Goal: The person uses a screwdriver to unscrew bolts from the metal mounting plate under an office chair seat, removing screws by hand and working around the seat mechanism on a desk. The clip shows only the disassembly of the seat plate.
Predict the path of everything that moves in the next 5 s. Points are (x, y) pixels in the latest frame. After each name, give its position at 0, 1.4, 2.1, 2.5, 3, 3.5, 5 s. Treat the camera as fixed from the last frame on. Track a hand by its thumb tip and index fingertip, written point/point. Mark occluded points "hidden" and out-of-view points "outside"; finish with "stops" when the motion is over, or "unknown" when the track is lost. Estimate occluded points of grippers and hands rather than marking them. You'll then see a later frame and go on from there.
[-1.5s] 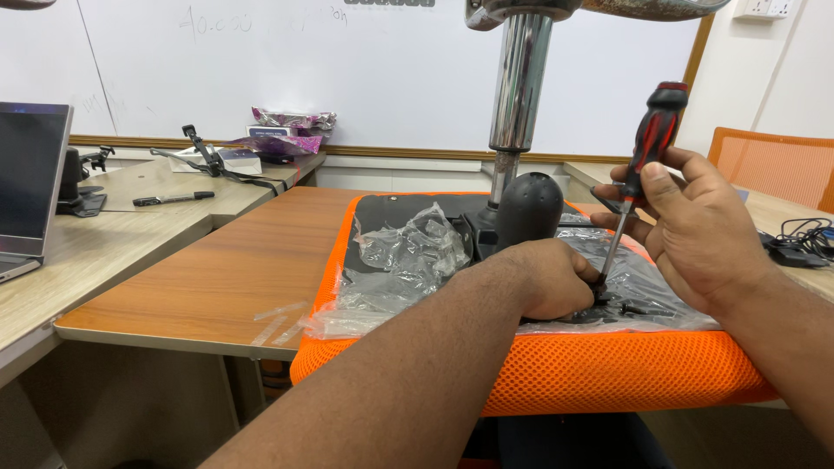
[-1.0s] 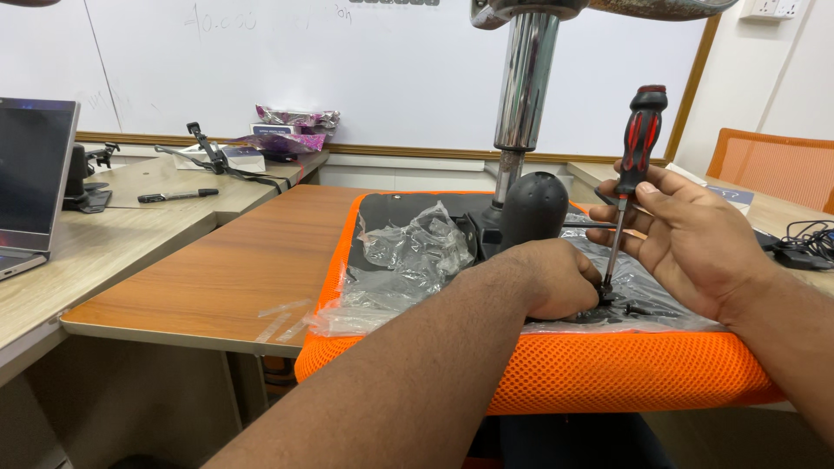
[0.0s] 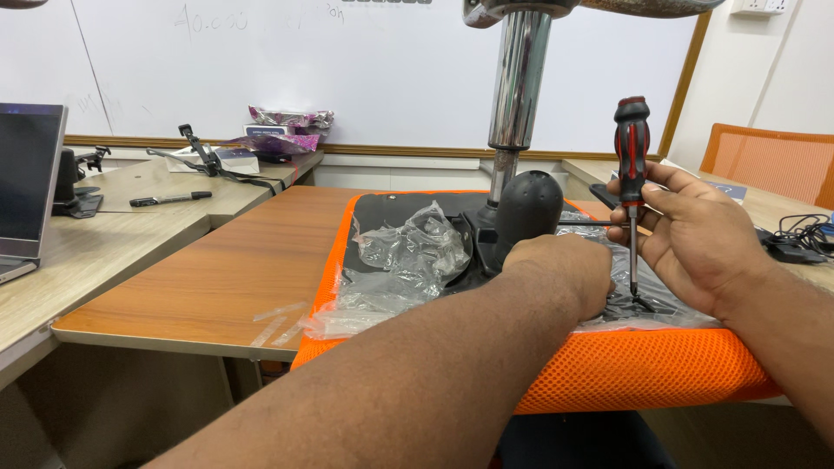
red and black screwdriver: (632, 179) (545, 140) (490, 168) (536, 137) (630, 164) (611, 185) (603, 162)
left hand: (605, 296)/(585, 289) (461, 279)/(471, 274) (437, 293)/(452, 279) (466, 295)/(463, 288) (502, 323)/(472, 327) (462, 322)/(449, 298) (504, 314)/(495, 303)
right hand: (654, 184)/(627, 169) (536, 165)/(533, 151) (480, 194)/(482, 172) (527, 167)/(531, 148) (623, 168)/(619, 170) (609, 187)/(600, 186) (596, 172)/(585, 162)

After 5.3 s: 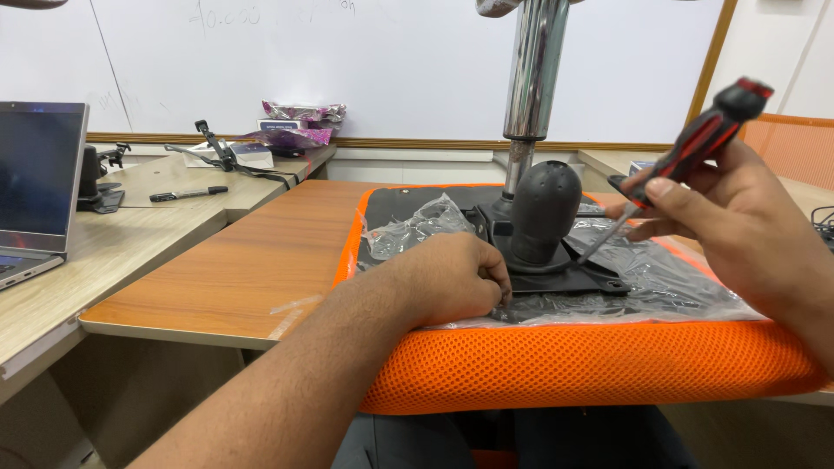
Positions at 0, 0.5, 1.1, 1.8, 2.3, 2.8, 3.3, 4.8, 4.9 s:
red and black screwdriver: (678, 162) (717, 210) (713, 212) (701, 261) (711, 241) (700, 218) (668, 256) (620, 246) (633, 247)
orange office chair seat with metal mechanism: (540, 280) (540, 280) (540, 280) (539, 278) (536, 272) (535, 267) (534, 269) (523, 278) (524, 278)
left hand: (488, 298)/(501, 301) (492, 261)/(502, 284) (536, 312)/(523, 299) (517, 308)/(521, 295) (498, 286)/(513, 289) (485, 240)/(473, 250) (494, 267)/(472, 273) (450, 243)/(449, 225) (451, 247)/(447, 235)
right hand: (661, 180)/(658, 166) (722, 190)/(697, 215) (714, 191)/(693, 220) (654, 267)/(658, 250) (669, 245)/(674, 241) (667, 218)/(666, 214) (618, 260)/(619, 255) (566, 261)/(575, 257) (570, 257)/(578, 255)

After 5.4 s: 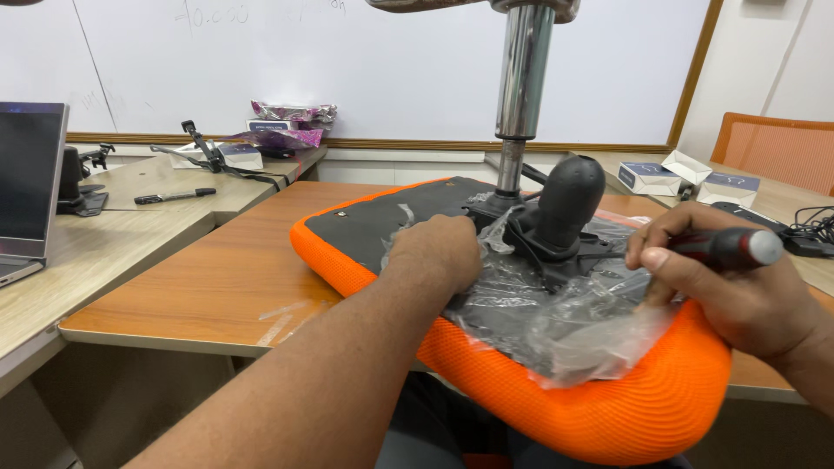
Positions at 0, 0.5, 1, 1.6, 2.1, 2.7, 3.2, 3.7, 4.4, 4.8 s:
red and black screwdriver: (697, 249) (623, 246) (711, 240) (640, 243) (595, 271) (632, 253) (650, 246) (731, 133) (612, 214) (601, 241)
orange office chair seat with metal mechanism: (515, 284) (525, 287) (527, 292) (516, 298) (518, 297) (556, 297) stops
left hand: (465, 256)/(458, 250) (473, 246)/(463, 229) (485, 244)/(466, 223) (498, 262)/(461, 253) (492, 262)/(460, 253) (495, 274)/(494, 264) (497, 286)/(471, 286) (446, 278)/(442, 252) (405, 223)/(401, 213) (468, 288)/(466, 260)
right hand: (646, 257)/(649, 248) (582, 269)/(594, 260) (659, 254)/(659, 243) (592, 265)/(606, 256) (571, 299)/(580, 274) (619, 272)/(616, 256) (633, 268)/(623, 243) (727, 129)/(740, 105) (612, 182)/(593, 202) (587, 208)/(584, 231)

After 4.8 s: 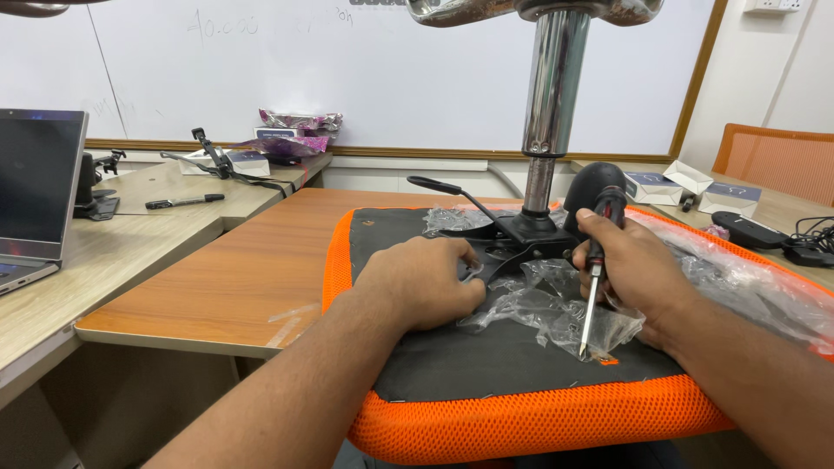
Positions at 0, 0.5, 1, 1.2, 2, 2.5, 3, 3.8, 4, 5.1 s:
red and black screwdriver: (599, 248) (592, 248) (591, 246) (591, 252) (592, 253) (588, 254) (585, 255) (612, 238) (609, 200) (551, 210)
orange office chair seat with metal mechanism: (558, 304) (558, 304) (558, 304) (558, 304) (558, 304) (558, 304) (558, 304) (565, 300) (588, 297) (576, 285)
left hand: (469, 291)/(468, 265) (445, 278)/(441, 276) (449, 288)/(465, 279) (455, 299)/(460, 294) (435, 205)/(433, 232) (502, 312)/(480, 305) (424, 213)/(428, 229) (408, 226)/(412, 247) (470, 244)/(464, 264) (474, 249)/(470, 285)
right hand: (585, 215)/(583, 238) (568, 227)/(568, 238) (565, 229)/(566, 243) (566, 229)/(567, 243) (569, 226)/(569, 239) (564, 229)/(562, 241) (564, 231)/(560, 248) (594, 207)/(590, 227) (591, 175)/(590, 178) (541, 189)/(540, 197)

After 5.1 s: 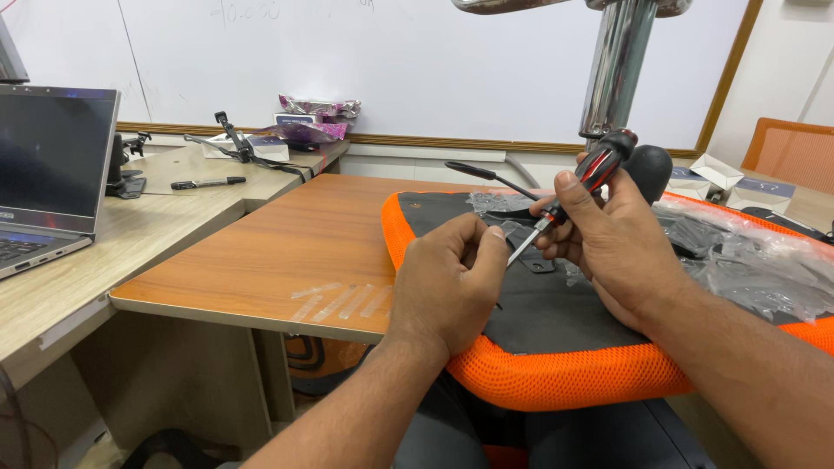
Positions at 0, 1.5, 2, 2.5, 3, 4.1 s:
red and black screwdriver: (576, 195) (522, 154) (524, 153) (508, 150) (502, 160) (506, 152)
left hand: (498, 232)/(492, 268) (491, 290)/(474, 291) (498, 290)/(468, 299) (494, 286)/(479, 289) (500, 285)/(481, 284) (507, 288)/(476, 282)
right hand: (567, 173)/(564, 183) (520, 181)/(492, 187) (514, 188)/(497, 192) (511, 183)/(487, 179) (506, 193)/(482, 185) (488, 213)/(468, 226)

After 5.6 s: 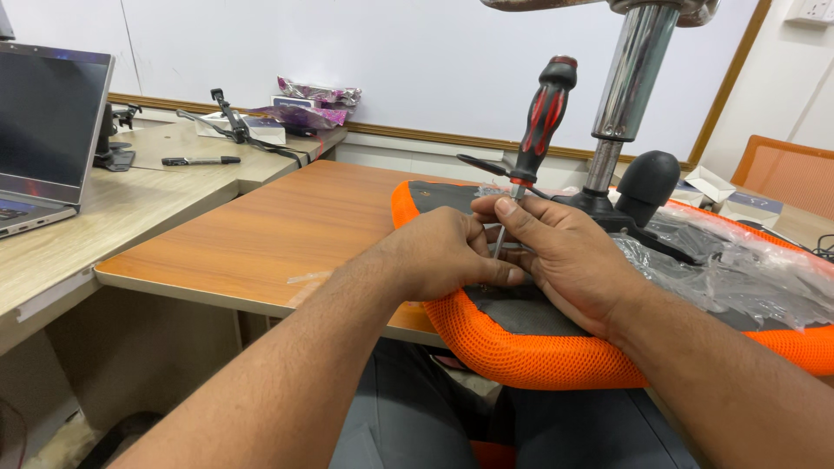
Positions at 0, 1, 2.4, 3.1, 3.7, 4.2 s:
red and black screwdriver: (536, 146) (528, 146) (504, 193) (517, 212) stops
left hand: (512, 280)/(472, 280) (512, 267)/(501, 265) (487, 209)/(467, 235) (478, 212)/(469, 229) stops
right hand: (509, 201)/(478, 214) (507, 202)/(477, 215) (514, 234)/(505, 243) (486, 284)/(468, 276) (479, 284)/(465, 281) (482, 285)/(482, 278)

